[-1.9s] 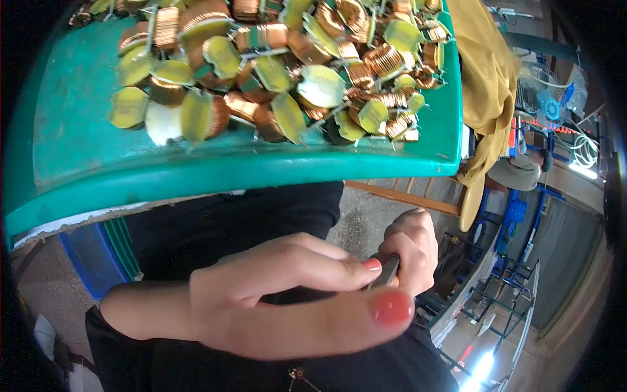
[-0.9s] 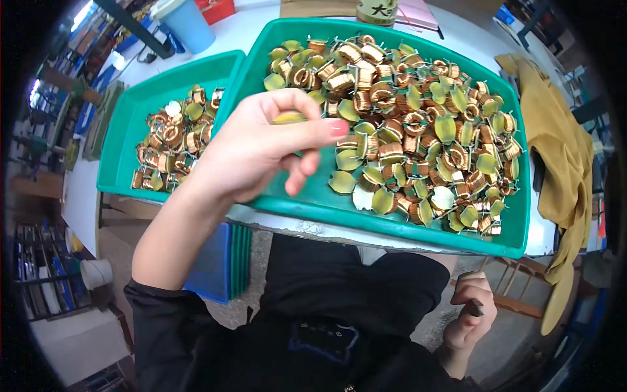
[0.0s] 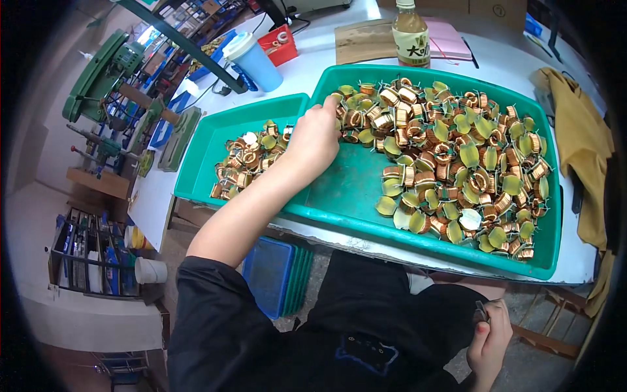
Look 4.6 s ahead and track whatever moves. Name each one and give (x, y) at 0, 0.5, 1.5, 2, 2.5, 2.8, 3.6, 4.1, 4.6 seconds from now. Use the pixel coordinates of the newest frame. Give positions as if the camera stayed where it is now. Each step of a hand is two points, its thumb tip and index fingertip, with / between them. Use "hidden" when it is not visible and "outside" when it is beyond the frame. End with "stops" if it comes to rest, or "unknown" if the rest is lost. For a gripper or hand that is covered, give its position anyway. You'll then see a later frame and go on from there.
small pliers with green handles: (481, 314) (476, 315) (498, 345) (483, 335) (477, 334) (477, 330) (493, 324) (478, 324) (478, 320)
copper coil with yellow base: hidden hidden (430, 289) (426, 296) (425, 301) (423, 304) (443, 293) (442, 297) (438, 302)
copper coil with yellow base: hidden (373, 179) (457, 307) (456, 318) (455, 324) (455, 325) (462, 311) stops
left hand: (331, 135)/(330, 103) (342, 178)/(375, 141) (434, 335)/(462, 290) (438, 341)/(453, 301) (435, 346)/(450, 309) (440, 345)/(450, 310) (448, 305)/(472, 290) (451, 309)/(473, 302) (453, 337)/(469, 299)
right hand: (480, 319)/(478, 316) (470, 319)/(474, 311) (481, 357)/(482, 342) (470, 341)/(484, 328) (466, 337)/(481, 328) (469, 331)/(485, 324) (480, 327)/(491, 316) (468, 325)/(482, 315) (468, 321)/(482, 315)

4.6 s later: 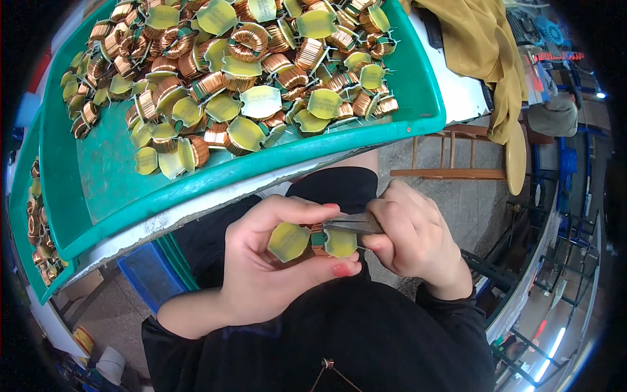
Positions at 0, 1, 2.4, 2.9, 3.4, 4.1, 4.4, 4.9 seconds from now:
small pliers with green handles: (366, 223) (370, 242) (385, 240) (394, 214) (383, 224) (374, 228) (374, 226) (375, 222)
copper coil with yellow base: (289, 242) (288, 239) (286, 245) (282, 228) (291, 238) (291, 240) (292, 235) (283, 228)
copper coil with yellow base: (335, 240) (334, 235) (336, 237) (328, 233) (336, 252) (335, 253) (335, 251) (336, 243)
left hand: (345, 272)/(334, 213) (341, 273)/(328, 211) (340, 278)/(321, 203) (303, 240)/(327, 205) (307, 256)/(341, 226) (308, 254)/(341, 233) (309, 251)/(341, 228) (337, 277)/(333, 206)
right hand: (353, 233)/(368, 214) (357, 248)/(372, 224) (364, 258)/(370, 227) (381, 231)/(391, 212) (369, 237)/(382, 219) (363, 240)/(378, 222) (361, 240)/(378, 223) (365, 237)/(384, 221)

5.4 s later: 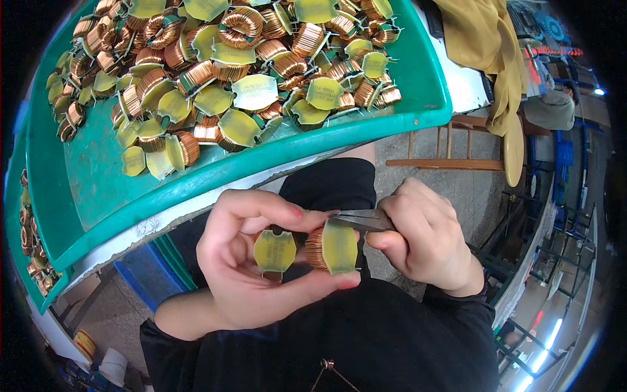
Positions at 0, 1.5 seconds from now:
small pliers with green handles: (373, 220) (400, 221)
copper coil with yellow base: (274, 252) (294, 271)
copper coil with yellow base: (333, 247) (350, 259)
left hand: (340, 286)/(295, 212) (354, 290)/(331, 259)
right hand: (359, 236)/(381, 219) (373, 236)/(390, 206)

